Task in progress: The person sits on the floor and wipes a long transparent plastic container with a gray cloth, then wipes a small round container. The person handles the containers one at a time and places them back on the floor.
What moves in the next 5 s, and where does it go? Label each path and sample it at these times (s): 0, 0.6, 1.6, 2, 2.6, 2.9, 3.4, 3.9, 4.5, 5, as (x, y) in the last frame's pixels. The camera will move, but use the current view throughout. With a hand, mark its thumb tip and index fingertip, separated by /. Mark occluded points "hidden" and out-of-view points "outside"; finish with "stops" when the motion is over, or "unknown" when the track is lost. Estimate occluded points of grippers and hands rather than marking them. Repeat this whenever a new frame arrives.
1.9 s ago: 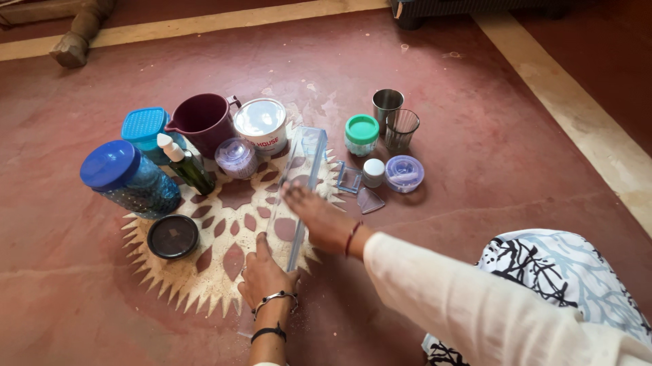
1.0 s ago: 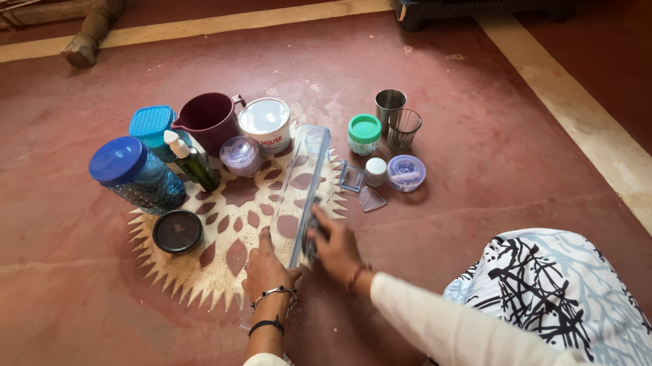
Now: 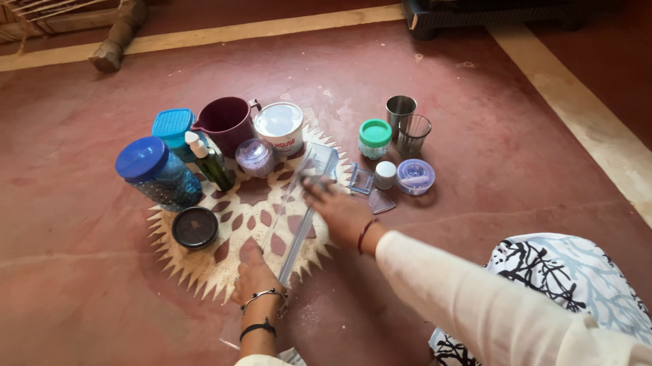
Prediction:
long transparent plastic container: (292, 224) (301, 209) (302, 203) (302, 204) (307, 204) (307, 199) (297, 196) (286, 179) (281, 151) (271, 140)
gray cloth: (313, 184) (320, 173) (317, 153) (317, 154) (321, 165) (328, 143) (303, 205) (320, 103) (281, 54) (253, 46)
left hand: (282, 287)/(256, 247) (312, 233)/(273, 212) (310, 232)/(277, 208) (310, 230)/(277, 208) (316, 232)/(281, 208) (315, 232)/(281, 208) (303, 233)/(273, 207) (301, 224)/(262, 188) (295, 181)/(258, 141) (289, 95)/(233, 4)
right hand: (332, 219)/(303, 193) (341, 217)/(315, 181) (329, 171)/(307, 167) (326, 175)/(314, 151) (327, 188)/(312, 163) (329, 159)/(327, 135) (303, 234)/(305, 201) (307, 141)/(320, 92) (267, 68)/(251, 17) (244, 65)/(217, 21)

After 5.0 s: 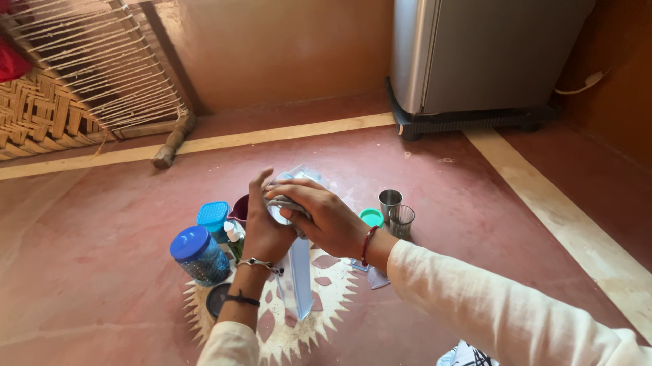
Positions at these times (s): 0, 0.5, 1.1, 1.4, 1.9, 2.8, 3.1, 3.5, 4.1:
long transparent plastic container: (293, 244) (289, 252) (280, 244) (281, 246) (281, 237) stops
gray cloth: (287, 204) (261, 195) (258, 214) (276, 219) (301, 162) (289, 186) (295, 189) (303, 188) (305, 190)
left hand: (305, 216)/(276, 171) (306, 219)/(272, 182) (278, 213)/(256, 187) (291, 226)/(259, 191) (295, 215)/(256, 187) stops
right hand: (283, 213)/(271, 194) (249, 196)/(243, 159) (252, 221)/(243, 186) (277, 227)/(257, 204) (303, 181)/(285, 154) (271, 202)/(271, 174) (272, 201)/(283, 179) (278, 200)/(294, 186) (279, 201)/(298, 188)

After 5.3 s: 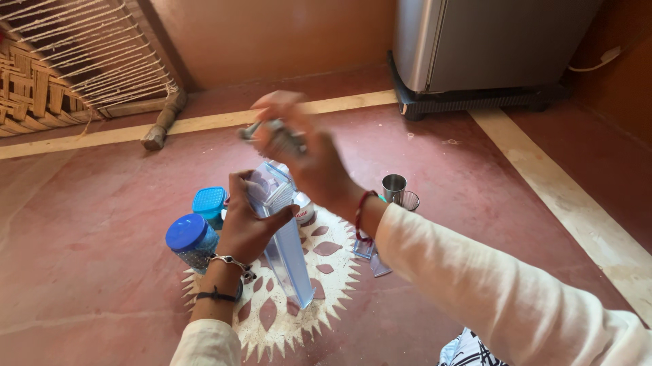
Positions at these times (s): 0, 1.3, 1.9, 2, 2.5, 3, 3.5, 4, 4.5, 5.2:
long transparent plastic container: (283, 230) (291, 232) (290, 227) (290, 227) (300, 233) (306, 233) (294, 230) (295, 232) (295, 234) (307, 243)
gray cloth: (277, 137) (272, 174) (293, 186) (294, 185) (299, 193) (318, 206) (310, 219) (300, 214) (303, 214) (334, 224)
left hand: (293, 212)/(260, 181) (307, 229)/(285, 175) (281, 233)/(273, 185) (275, 229)/(270, 187) (264, 179)/(268, 184) (283, 180)/(279, 175) (267, 178)/(268, 174) (271, 181)/(269, 174) (270, 183)/(272, 176) (288, 191)/(292, 181)
right hand: (265, 141)/(260, 122) (251, 179)/(255, 176) (265, 185)/(255, 175) (271, 180)/(261, 171) (284, 169)/(280, 165) (306, 167)/(303, 172) (304, 164)/(297, 181) (289, 174)/(292, 164) (294, 184)/(296, 152) (312, 200)/(308, 166)

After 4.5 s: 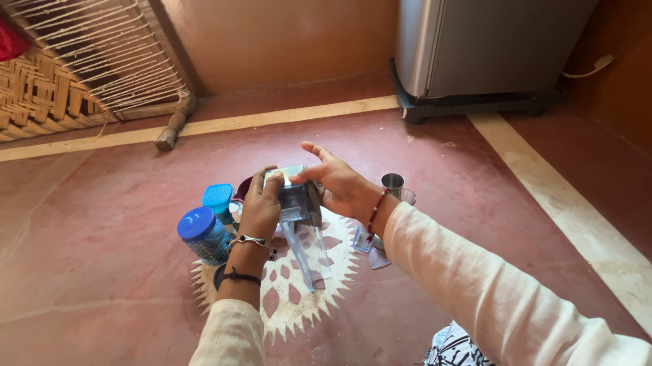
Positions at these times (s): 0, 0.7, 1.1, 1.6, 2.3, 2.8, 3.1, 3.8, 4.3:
long transparent plastic container: (300, 222) (310, 228) (306, 228) (296, 220) (308, 225) (311, 224) (306, 224) (288, 220) (274, 219)
gray cloth: (307, 203) (335, 211) (332, 213) (280, 177) (294, 180) (309, 164) (300, 162) (297, 182) (293, 181)
left hand: (277, 174)/(279, 169) (293, 181)/(297, 173) (287, 186)/(291, 177) (252, 166)/(281, 167) (270, 162)/(287, 161) (272, 155)/(278, 151) (258, 155)/(266, 153) (260, 164)/(255, 171) (246, 173)/(251, 160)
right hand: (299, 175)/(301, 147) (315, 188)/(312, 159) (309, 194)/(310, 175) (280, 197)/(276, 159) (286, 170)/(274, 160) (306, 187)/(290, 170) (302, 201)/(287, 182) (293, 202)/(286, 184) (284, 191)/(277, 173)

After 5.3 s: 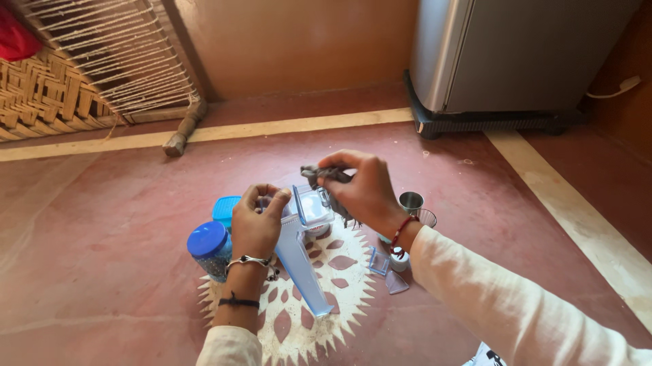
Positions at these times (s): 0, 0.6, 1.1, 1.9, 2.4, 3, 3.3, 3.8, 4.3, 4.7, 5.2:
long transparent plastic container: (296, 242) (289, 245) (289, 247) (293, 251) (293, 248) (294, 240) (292, 248) (302, 240) (300, 256) (296, 252) (290, 256)
gray cloth: (328, 185) (296, 200) (299, 198) (296, 202) (298, 197) (347, 190) (290, 188) (327, 202) (299, 196) (293, 178) (274, 191)
left hand: (287, 192)/(279, 194) (275, 188)/(259, 197) (266, 185)/(262, 192) (267, 189)/(261, 196) (272, 188)/(265, 194) (268, 191)/(261, 197) (271, 192)/(263, 199) (279, 186)/(277, 197) (247, 189)/(276, 203) (236, 191)/(277, 195) (245, 205)/(260, 204)
right hand: (320, 180)/(320, 165) (296, 228)/(285, 185) (302, 223)/(288, 188) (293, 234)/(280, 183) (313, 214)/(281, 187) (341, 192)/(339, 167) (293, 226)/(279, 180) (314, 214)/(317, 198) (290, 233)/(273, 205) (267, 206)/(254, 185) (261, 207)/(249, 181)

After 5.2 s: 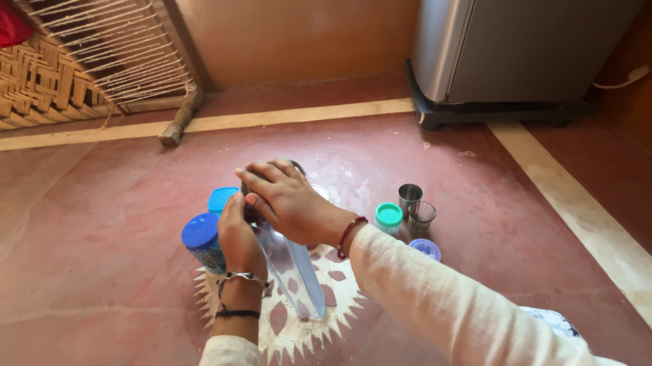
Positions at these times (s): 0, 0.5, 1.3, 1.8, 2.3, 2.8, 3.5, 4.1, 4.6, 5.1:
long transparent plastic container: (284, 249) (264, 254) (267, 254) (262, 246) (288, 233) (292, 225) (298, 230) (291, 227) (303, 235) (292, 219)
gray cloth: (267, 183) (260, 205) (255, 196) (287, 254) (294, 191) (314, 234) (303, 187) (321, 260) (314, 205) (308, 216)
left hand: (237, 197)/(253, 196) (217, 205)/(233, 200) (221, 206)/(239, 195) (213, 210)/(236, 212) (252, 198)/(273, 200) (266, 197)/(288, 194) (273, 200)/(290, 186) (258, 203)/(278, 203) (278, 200)/(292, 188) (271, 203)/(287, 201)
right hand: (253, 199)/(241, 172) (268, 256)/(238, 224) (272, 237)/(229, 215) (287, 268)/(280, 228) (290, 207)/(293, 170) (302, 244)/(315, 207) (289, 201)/(298, 168) (295, 304)/(306, 260) (316, 234)/(305, 204) (309, 241)/(319, 199)

